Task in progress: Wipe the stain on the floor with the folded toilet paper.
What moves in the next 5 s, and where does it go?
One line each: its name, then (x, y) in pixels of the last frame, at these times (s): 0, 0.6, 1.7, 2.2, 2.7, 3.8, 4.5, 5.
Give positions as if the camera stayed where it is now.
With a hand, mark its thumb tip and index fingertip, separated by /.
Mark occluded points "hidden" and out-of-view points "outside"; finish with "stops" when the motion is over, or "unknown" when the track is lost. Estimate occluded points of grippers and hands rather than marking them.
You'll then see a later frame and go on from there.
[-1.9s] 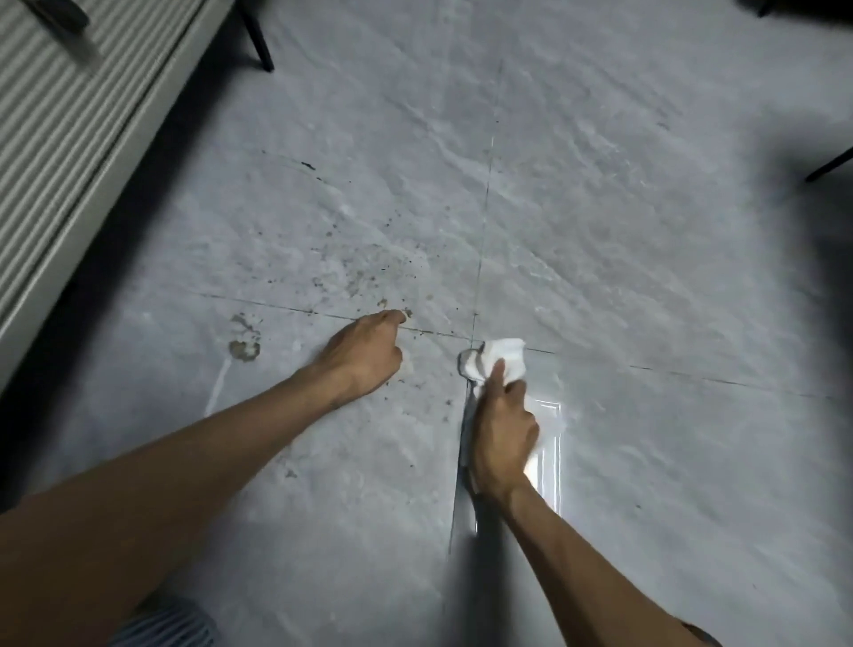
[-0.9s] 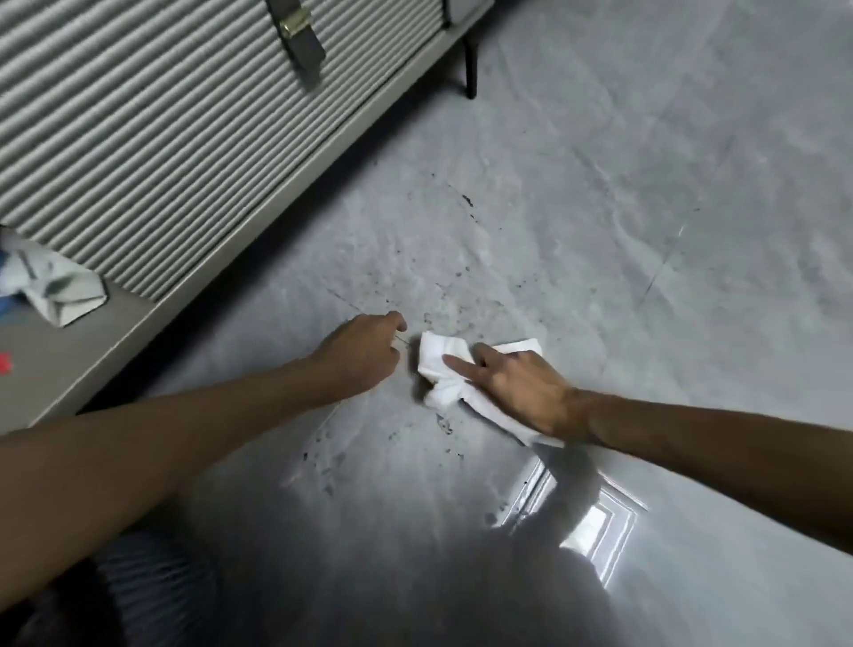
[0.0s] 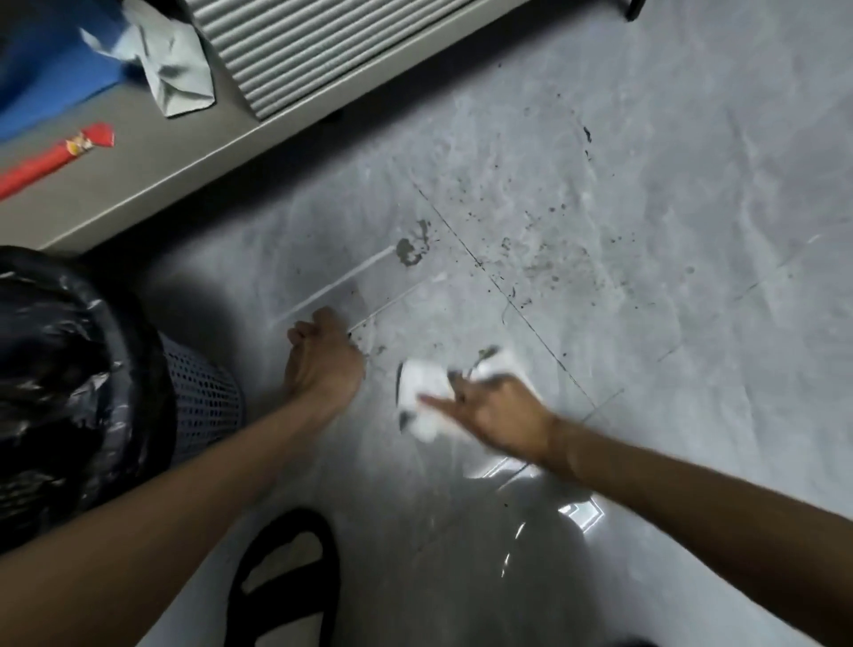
folded white toilet paper: (446, 394) (390, 340) (448, 183) (427, 219) (489, 178) (585, 176) (589, 121) (679, 249)
left hand: (341, 345)/(326, 322) (285, 289)/(280, 286) (350, 294)/(314, 281) (345, 302)/(327, 285) (458, 273)/(430, 218) (515, 227)/(515, 190) (533, 230)/(522, 187) (507, 224)/(514, 209)
right hand: (473, 399)/(428, 384) (397, 363)/(358, 349) (447, 184)/(441, 161) (442, 220)/(421, 200) (492, 186)/(477, 159) (589, 169)/(580, 155) (600, 114)/(594, 103) (680, 260)/(678, 239)

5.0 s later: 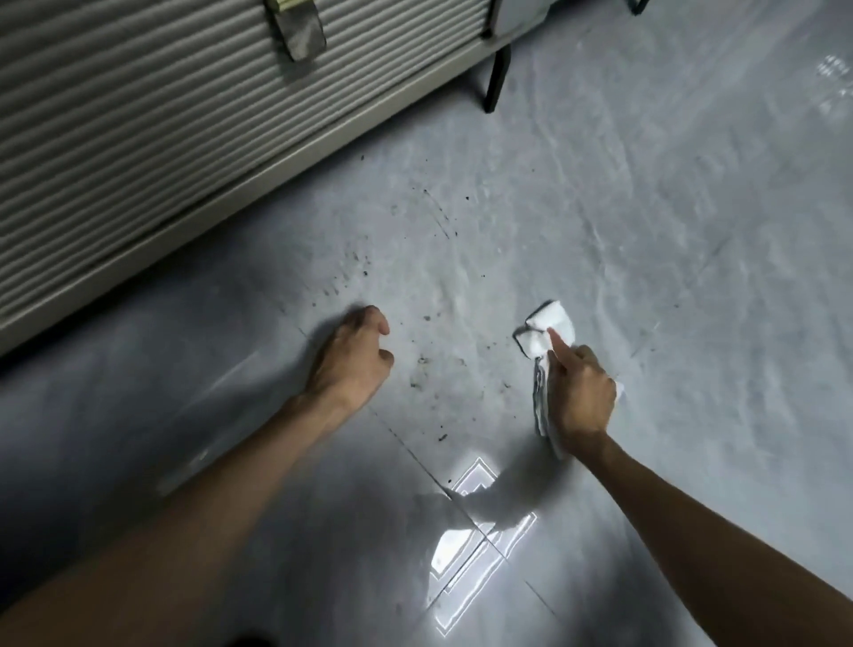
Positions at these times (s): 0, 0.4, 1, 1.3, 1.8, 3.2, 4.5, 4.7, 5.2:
folded white toilet paper: (549, 350) (390, 366) (415, 398) (397, 315) (408, 372) (428, 324) (421, 296) (397, 417) (339, 510)
left hand: (376, 351)/(382, 334) (350, 374)/(339, 375) (364, 401)/(332, 347) (353, 399)/(332, 347) (359, 400)/(338, 346) (355, 408)/(344, 360) (349, 402)/(344, 359) (289, 393)/(305, 364) (192, 430)/(199, 409)
right hand: (550, 361)/(547, 338) (407, 392)/(389, 360) (422, 413)/(407, 378) (402, 324)/(389, 294) (418, 367)/(392, 347) (439, 337)/(428, 318) (432, 292)/(430, 283) (410, 426)/(388, 402) (347, 496)/(311, 497)

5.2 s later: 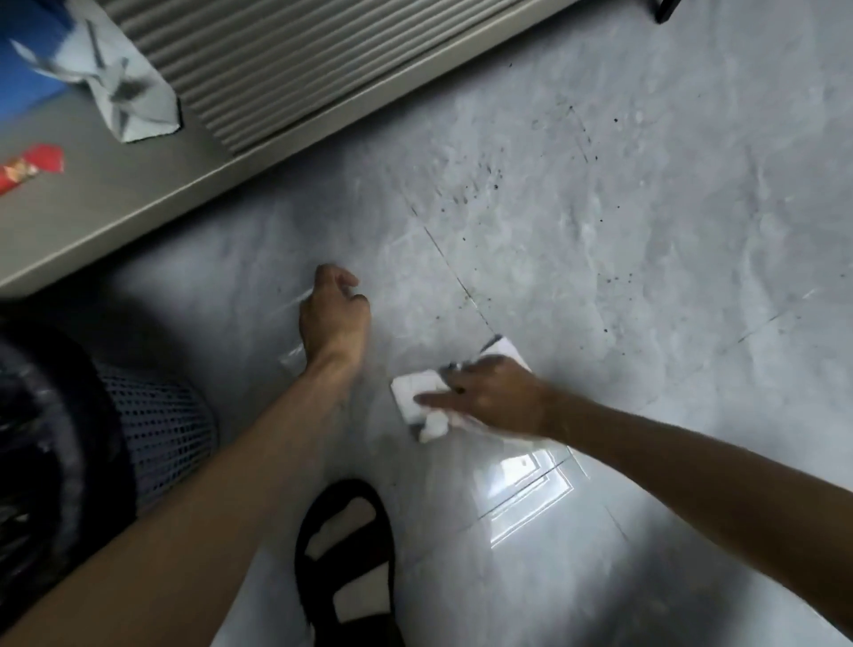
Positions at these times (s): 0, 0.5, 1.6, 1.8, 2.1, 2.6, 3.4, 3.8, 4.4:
folded white toilet paper: (443, 398) (341, 397) (311, 266) (436, 209) (350, 263) (387, 245) (322, 260) (421, 257) (488, 223)
left hand: (339, 296)/(343, 281) (264, 308)/(265, 302) (256, 303)/(249, 306) (303, 299)/(297, 298) (324, 300)/(313, 282) (343, 294)/(318, 270) (273, 300)/(263, 292) (335, 291)/(329, 266) (376, 299)/(373, 275)
right hand: (450, 388)/(420, 380) (342, 394)/(314, 387) (327, 267)/(304, 244) (451, 208)/(439, 180) (362, 275)/(335, 249) (403, 256)/(384, 226) (346, 253)/(325, 234) (415, 280)/(401, 258) (479, 241)/(471, 208)

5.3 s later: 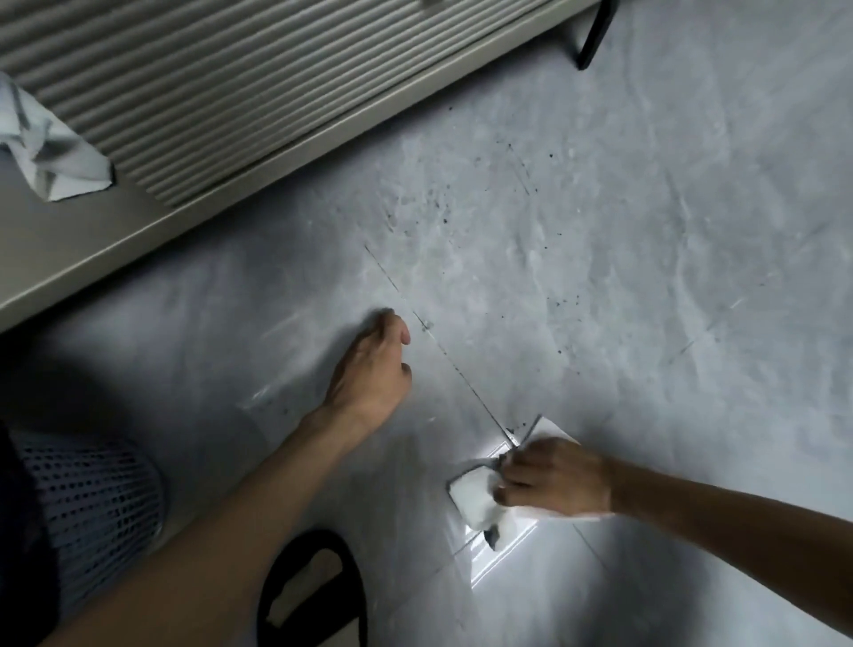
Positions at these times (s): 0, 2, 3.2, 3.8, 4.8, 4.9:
folded white toilet paper: (497, 494) (666, 277) (534, 315) (542, 366) (558, 285) (577, 311)
left hand: (394, 360)/(404, 334) (472, 287)/(445, 263) (499, 363)/(486, 321) (511, 362)/(489, 318) (517, 361)/(491, 307) (515, 358)/(490, 305)
right hand: (513, 483)/(499, 483) (664, 278)/(664, 253) (561, 319)/(554, 305) (564, 369)/(564, 358) (581, 292)/(585, 286) (596, 318)/(607, 313)

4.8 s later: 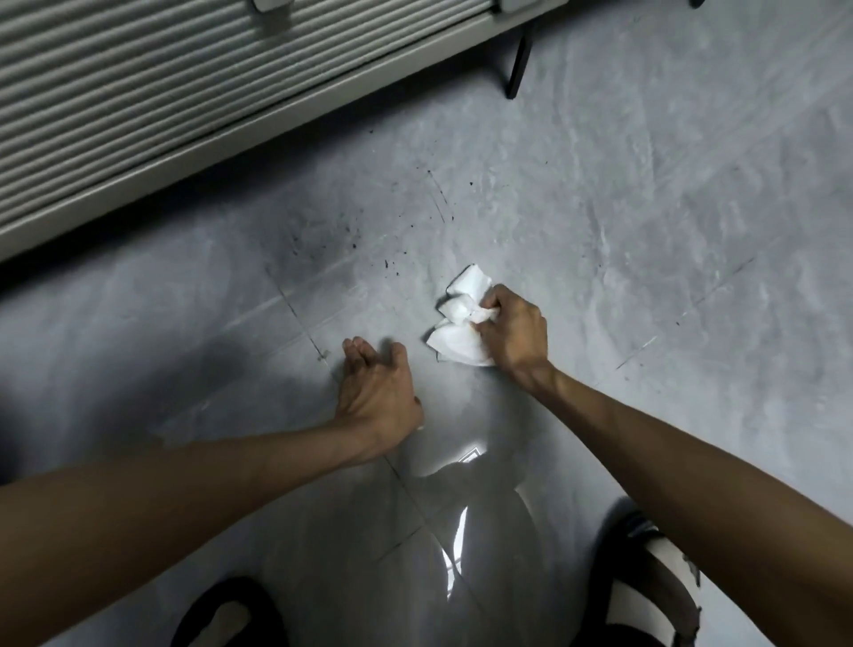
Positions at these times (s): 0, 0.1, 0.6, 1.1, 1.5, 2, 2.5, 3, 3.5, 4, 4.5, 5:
folded white toilet paper: (462, 317) (479, 345) (455, 368) (448, 327) (456, 329) (455, 320) (517, 364) (450, 278) (446, 199) (418, 192) (440, 207) (453, 234)
left hand: (408, 396)/(390, 338) (407, 393)/(389, 336) (412, 399)/(393, 337) (401, 382)/(388, 338) (415, 385)/(399, 347) (425, 384)/(402, 347) (418, 364)/(392, 320) (409, 348)/(404, 325) (457, 318)/(446, 274) (462, 313)/(449, 282) (458, 302)/(450, 288) (459, 302)/(450, 290)
right hand: (486, 325)/(488, 320) (499, 353)/(508, 349) (471, 365)/(479, 361) (474, 333)/(480, 329) (474, 327)/(479, 324) (475, 323)/(478, 319) (528, 353)/(533, 348) (468, 273)/(472, 271) (452, 198)/(468, 194) (427, 189)/(436, 184) (444, 191)/(456, 190) (460, 222)/(473, 224)

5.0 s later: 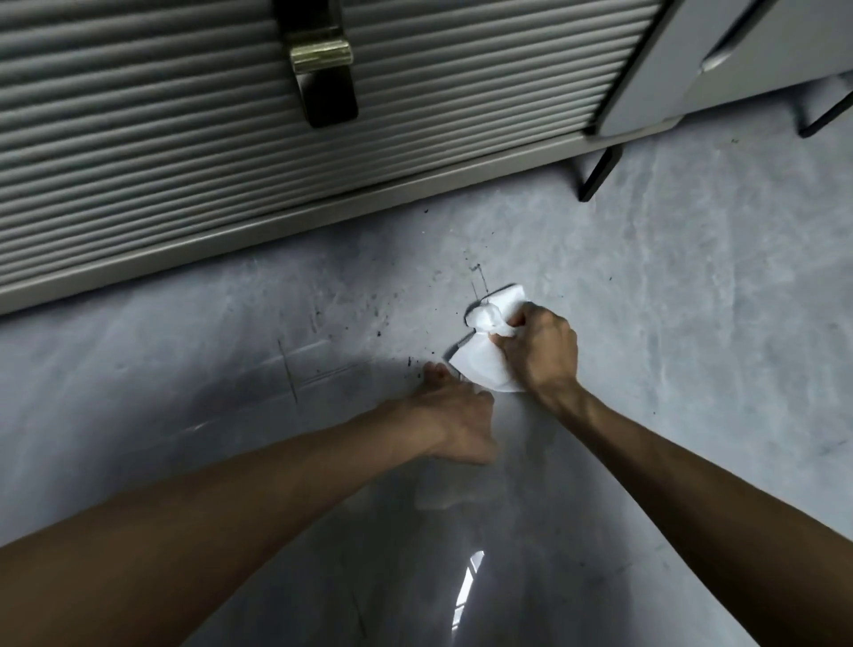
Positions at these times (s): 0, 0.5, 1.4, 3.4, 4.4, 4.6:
folded white toilet paper: (489, 339) (489, 352) (519, 255) (425, 298) (497, 265) (437, 304)
left hand: (480, 438)/(473, 419) (488, 440)/(481, 418) (466, 431)/(464, 414) (285, 426)/(267, 384) (351, 406)/(327, 342) (358, 390)/(332, 331)
right hand: (499, 328)/(513, 333) (503, 345)/(513, 348) (538, 250)/(543, 237) (426, 287)/(433, 287) (507, 267)/(513, 259) (435, 300)/(441, 289)

